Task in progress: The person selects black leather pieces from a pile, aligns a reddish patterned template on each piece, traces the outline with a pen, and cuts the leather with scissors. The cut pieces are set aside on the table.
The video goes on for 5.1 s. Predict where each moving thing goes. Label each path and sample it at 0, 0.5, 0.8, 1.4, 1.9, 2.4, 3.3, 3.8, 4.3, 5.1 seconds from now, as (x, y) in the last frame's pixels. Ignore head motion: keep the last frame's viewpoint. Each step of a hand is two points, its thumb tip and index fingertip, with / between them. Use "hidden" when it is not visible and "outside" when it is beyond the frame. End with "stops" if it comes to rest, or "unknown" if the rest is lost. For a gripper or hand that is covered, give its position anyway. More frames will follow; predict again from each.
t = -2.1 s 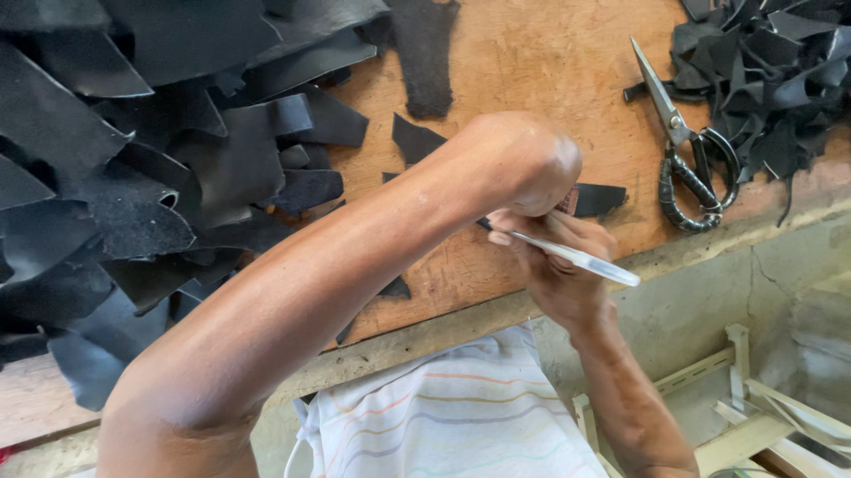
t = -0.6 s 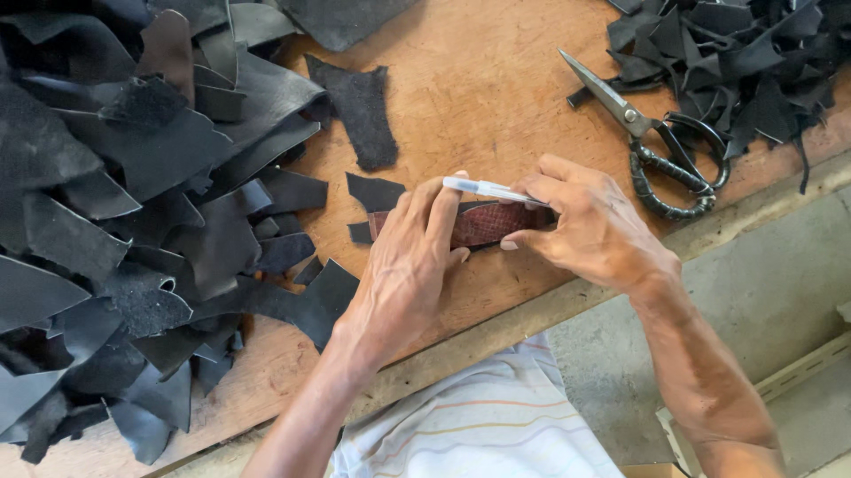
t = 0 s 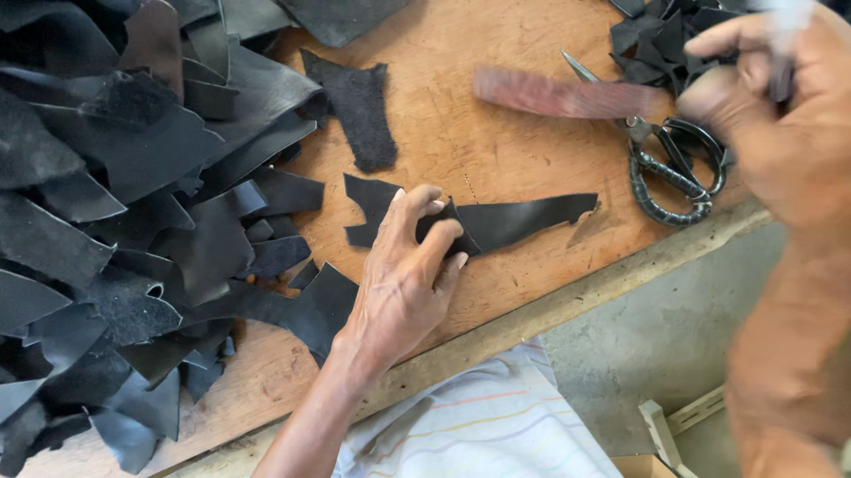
clear ballpoint pen: (785, 46) (582, 215) (557, 228) (543, 232) (539, 198) (532, 207) (521, 199) (413, 36) (403, 62) (403, 62)
reddish patterned template: (569, 96) (562, 68) stops
black-handled scissors: (652, 143) (652, 143) (652, 143) (652, 143) (652, 143) (652, 143) (652, 143) (652, 143) (652, 143) (698, 191)
long tapered black leather strip: (521, 219) (500, 225) (507, 219) (516, 212) (503, 237) (496, 243) (493, 244) (509, 221) (524, 222) (520, 213)
notched black leather piece: (376, 210) (384, 207) (391, 213) (397, 213) (396, 212) (395, 213) (393, 215) (401, 213) (391, 215) (355, 205)
left hand: (464, 262)/(457, 232) (447, 277)/(464, 237) (441, 294)/(468, 241) (446, 299)/(473, 243) (454, 297)/(476, 248) (452, 298)/(475, 247) (447, 303)/(470, 250) (448, 298)/(462, 247) (391, 256)/(408, 178) (504, 235)/(497, 217)
right hand: (685, 95)/(691, 79) (510, 240)/(515, 224) (497, 249)/(507, 232) (492, 248)/(496, 233) (483, 218)/(488, 208) (482, 228)/(488, 216) (476, 224)/(481, 212) (417, 108)/(440, 86) (593, 180)/(611, 145) (733, 255)/(738, 209)

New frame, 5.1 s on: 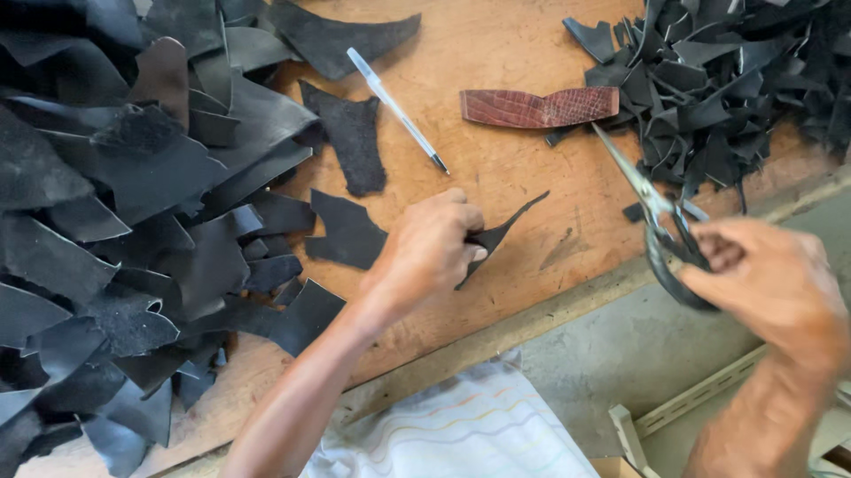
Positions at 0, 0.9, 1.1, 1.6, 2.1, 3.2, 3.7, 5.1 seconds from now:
black-handled scissors: (658, 219) (519, 277) (516, 271) (513, 267) (516, 272) (509, 261) (514, 264) (622, 271)
long tapered black leather strip: (499, 235) (413, 169) (412, 166) (409, 164) (414, 164) (419, 173) (419, 174) (509, 213)
left hand: (483, 254)/(477, 237) (470, 178)/(462, 160) (468, 172)/(463, 152) (464, 167)/(461, 152) (466, 171)/(465, 152) (466, 171)/(475, 173) (468, 177)/(475, 171) (498, 223)/(506, 215)
right hand: (687, 277)/(693, 236) (494, 315)/(507, 303) (491, 310)/(505, 295) (493, 299)/(512, 300) (503, 304)/(516, 309) (496, 291)/(505, 297) (500, 294)/(512, 311) (588, 310)/(577, 301)

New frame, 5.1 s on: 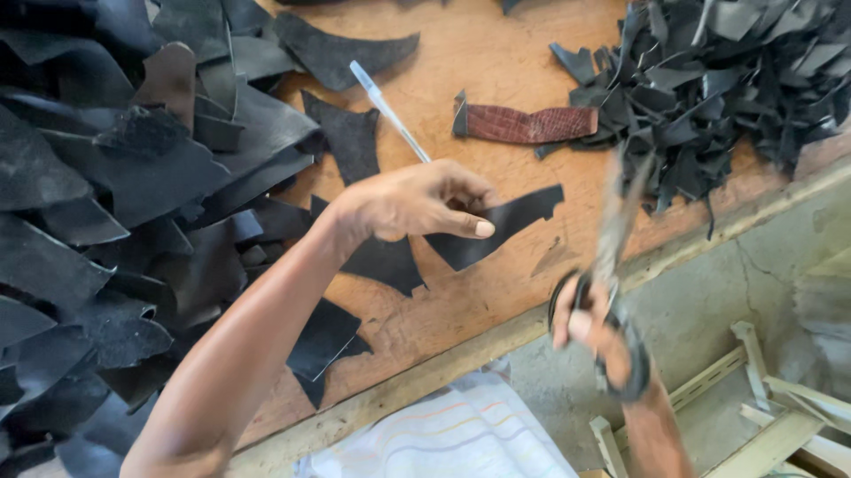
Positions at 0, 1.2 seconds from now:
black-handled scissors: (606, 279) (539, 306)
left hand: (490, 234)/(496, 226) (507, 245)/(514, 238)
right hand: (575, 317)/(564, 309) (521, 336)/(530, 337)

